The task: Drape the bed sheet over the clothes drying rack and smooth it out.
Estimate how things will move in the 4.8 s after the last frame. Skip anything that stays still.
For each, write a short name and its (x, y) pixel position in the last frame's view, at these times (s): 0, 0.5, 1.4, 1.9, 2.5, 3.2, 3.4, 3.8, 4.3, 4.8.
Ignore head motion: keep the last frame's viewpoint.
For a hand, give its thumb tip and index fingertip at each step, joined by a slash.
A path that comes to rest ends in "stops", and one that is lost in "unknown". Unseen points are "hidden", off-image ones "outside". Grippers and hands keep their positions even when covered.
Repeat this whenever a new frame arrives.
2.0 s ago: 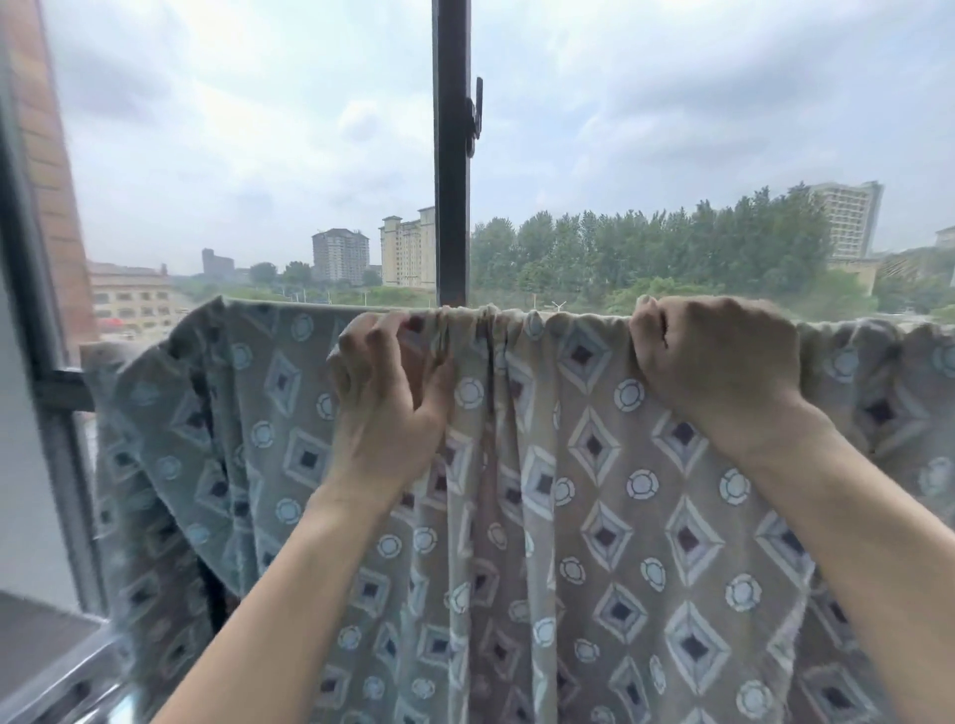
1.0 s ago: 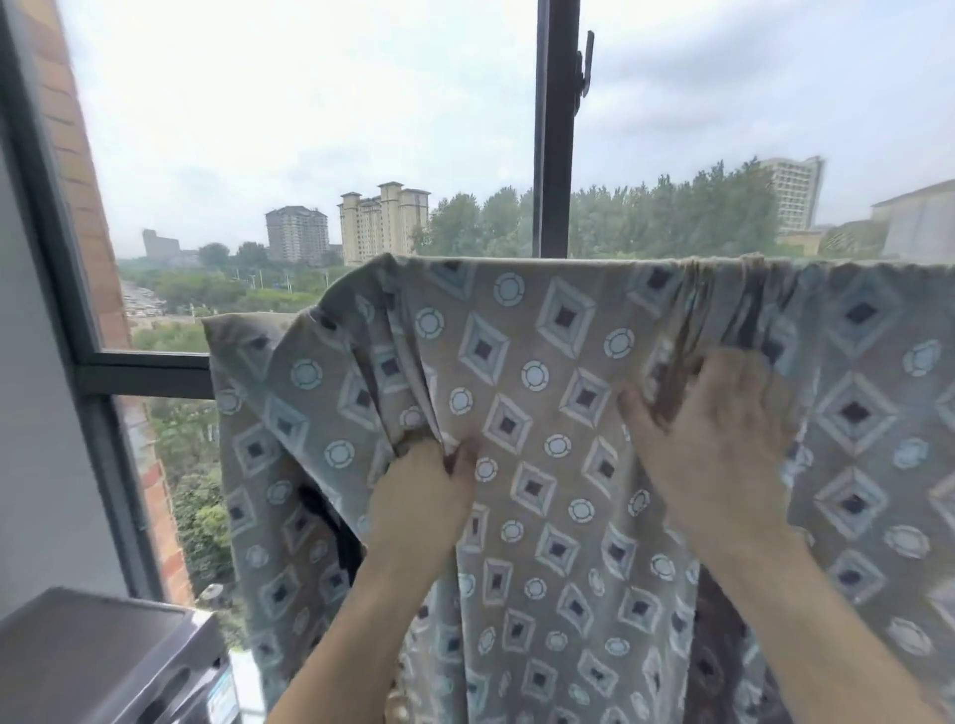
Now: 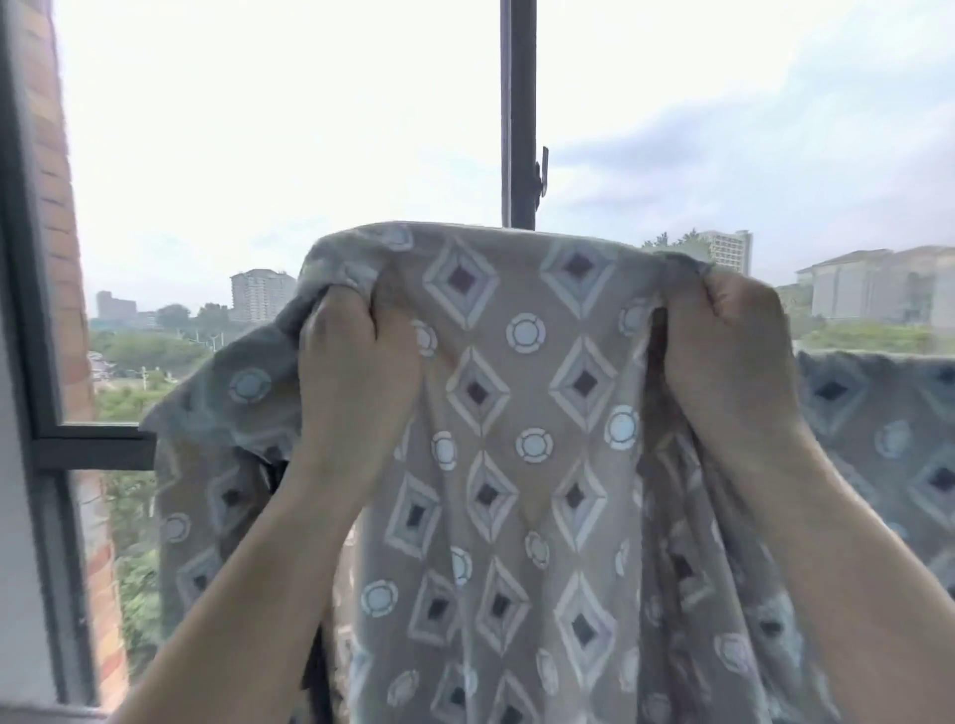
gray diamond-patterned bed sheet: (552, 485) (574, 522) (499, 525) (507, 521) (433, 525) (399, 534) (420, 533) (565, 532) (625, 512) (635, 484)
left hand: (383, 261)/(396, 333) (454, 328)/(439, 359) (402, 465)/(420, 479) (390, 423)/(426, 423) (255, 400)/(263, 409) (205, 389)/(207, 377) (322, 371)/(318, 408) (485, 328)/(468, 342) (603, 323)/(601, 341) (580, 339)/(582, 339)
right hand: (676, 258)/(668, 322) (601, 342)/(617, 362) (465, 318)/(505, 366) (471, 319)/(506, 360) (469, 314)/(503, 359) (343, 332)/(376, 337) (377, 333)/(406, 344) (642, 334)/(678, 346) (715, 337)/(750, 386) (819, 255)/(827, 291)

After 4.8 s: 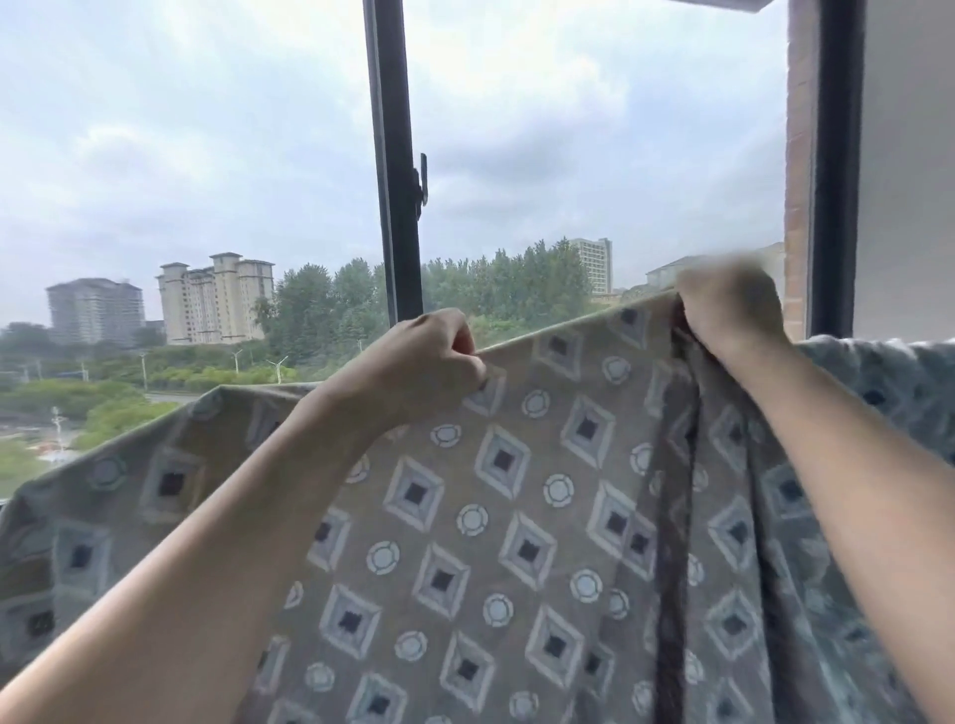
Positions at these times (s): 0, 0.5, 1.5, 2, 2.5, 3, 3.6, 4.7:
gray diamond-patterned bed sheet: (545, 522) (495, 559) (292, 651) (267, 674) (294, 692) (288, 665) (344, 699) (430, 571)
left hand: (476, 370)/(477, 370) (422, 369)/(411, 392) outside outside (1, 557)/(10, 594) outside (187, 425)/(161, 454) (276, 360)/(243, 438)
right hand: (690, 273)/(699, 307) (498, 346)/(545, 403) (181, 364)/(255, 409) (161, 370)/(230, 419) (175, 374)/(242, 417) (214, 356)/(300, 411) (297, 386)/(346, 380) (381, 293)/(390, 316)

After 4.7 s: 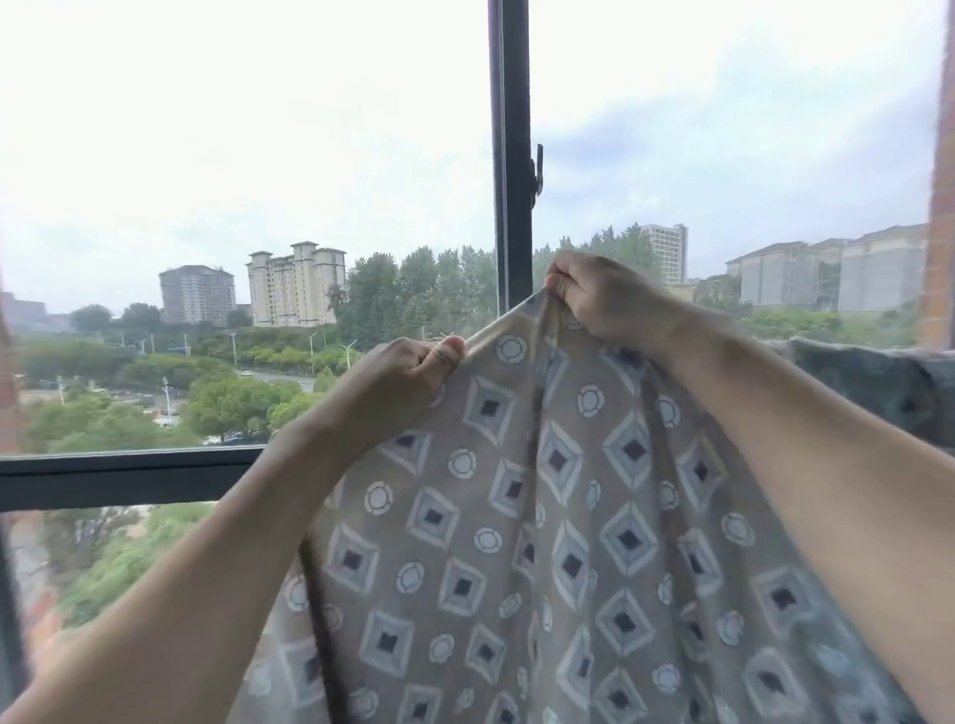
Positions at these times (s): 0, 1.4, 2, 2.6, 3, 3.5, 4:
gray diamond-patterned bed sheet: (597, 530) (741, 531) (784, 525) (797, 519) (832, 528) (886, 507) outside
left hand: (462, 336)/(434, 402) (749, 343)/(709, 367) (814, 335)/(771, 380) (842, 374)/(741, 389) (928, 350)/(869, 375) outside/(852, 377) outside
right hand: (545, 279)/(553, 300) (831, 329)/(836, 350) (851, 326)/(842, 337) (935, 326)/(922, 352) outside outside outside

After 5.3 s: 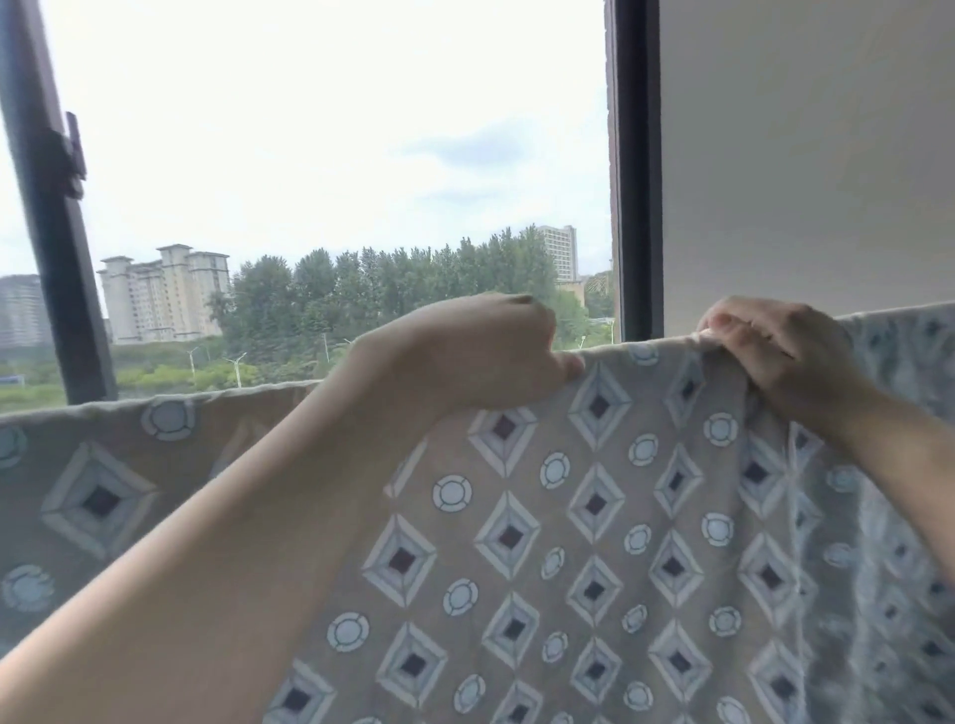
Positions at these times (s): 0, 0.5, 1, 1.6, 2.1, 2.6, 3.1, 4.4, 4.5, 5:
gray diamond-patterned bed sheet: (507, 537) (683, 508) (697, 506) (786, 472) (819, 462) (854, 463) (910, 454) (898, 476) (896, 477) (887, 490)
left hand: (579, 348)/(533, 363) (713, 324)/(681, 351) (737, 350)/(680, 370) (814, 321)/(782, 341) (858, 334)/(791, 359) (943, 324)/(915, 330) (950, 318)/(930, 331) outside outside outside
right hand: (720, 314)/(704, 341) (776, 299)/(769, 326) (790, 282)/(792, 305) (895, 304)/(863, 321) (925, 273)/(926, 300) outside outside outside outside outside

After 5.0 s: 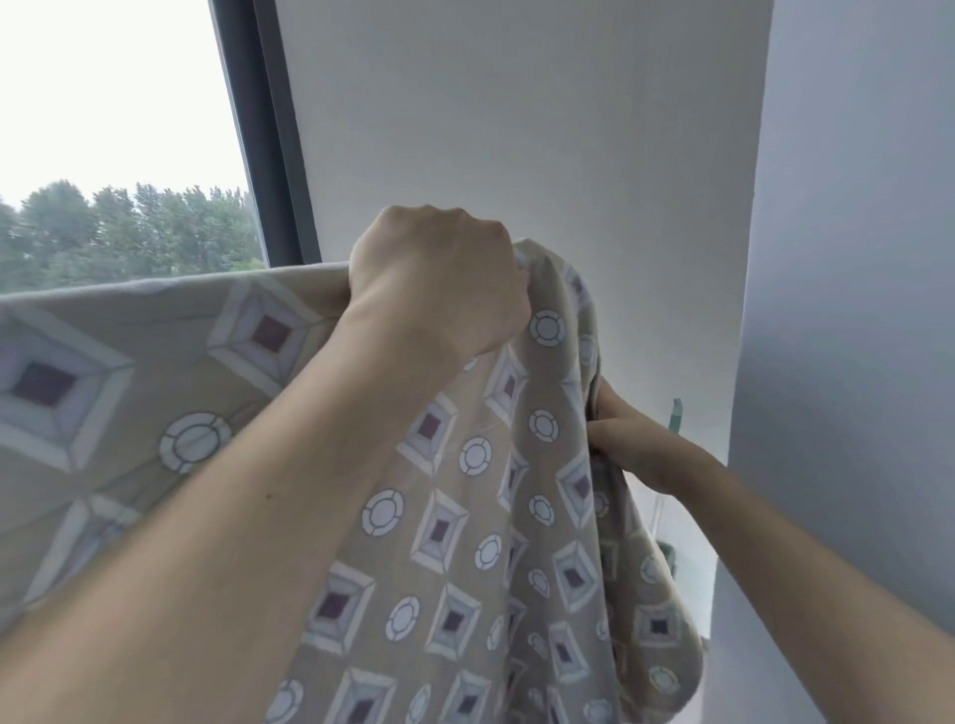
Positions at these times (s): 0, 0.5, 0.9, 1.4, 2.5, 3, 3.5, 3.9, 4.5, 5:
gray diamond-patterned bed sheet: (410, 515) (397, 515) (413, 505) (402, 503) outside hidden hidden hidden hidden hidden
left hand: (509, 254)/(479, 272) (498, 254)/(469, 271) (504, 250)/(481, 274) (503, 257)/(485, 272) outside unknown
right hand: (550, 443)/(534, 373) (629, 430)/(622, 429) (596, 401)/(570, 348) (562, 227)/(542, 272) outside/(132, 335) unknown

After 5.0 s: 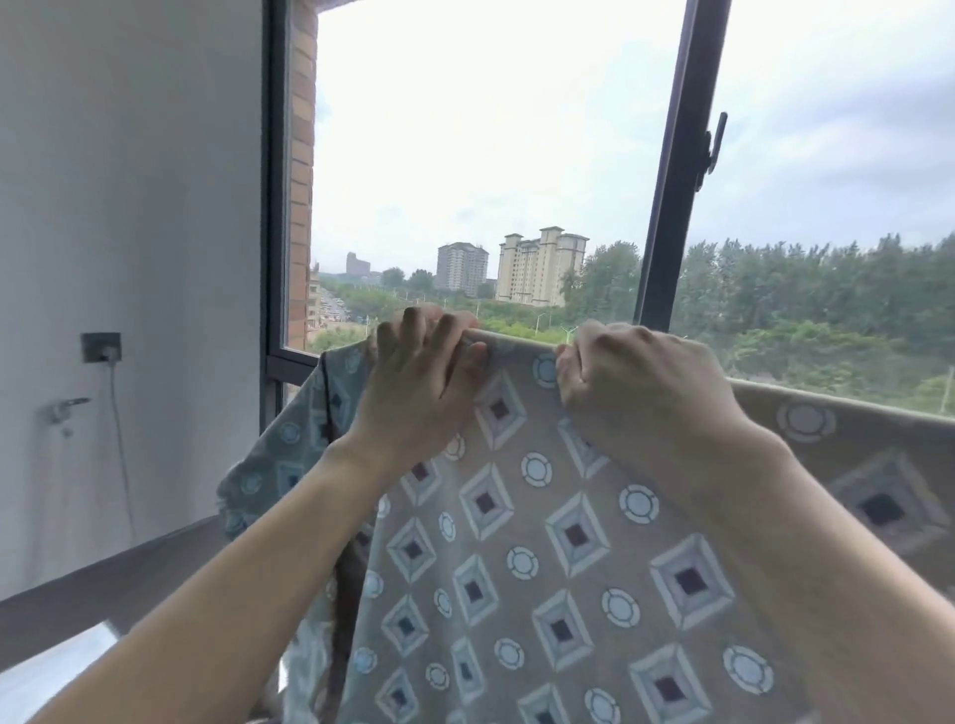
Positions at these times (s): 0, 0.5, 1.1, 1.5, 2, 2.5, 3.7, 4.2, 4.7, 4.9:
gray diamond-patterned bed sheet: (575, 545) (444, 455) (402, 465) (374, 476) (344, 461) (364, 484) (375, 465) (419, 435) (401, 448) (405, 456)
left hand: (480, 338)/(472, 333) (397, 308)/(400, 355) (359, 344)/(373, 361) (347, 425)/(369, 397) (318, 368)/(315, 384) (376, 370)/(363, 391) (412, 413)/(417, 418) (406, 434)/(411, 432) (368, 433)/(396, 439) (380, 472)/(385, 474)
right hand: (560, 328)/(586, 373) (416, 291)/(460, 349) (392, 304)/(417, 337) (353, 345)/(380, 366) (324, 340)/(358, 368) (347, 337)/(356, 370) (369, 351)/(369, 362) (334, 366)/(366, 375) (364, 398)/(382, 421) (365, 400)/(399, 421)

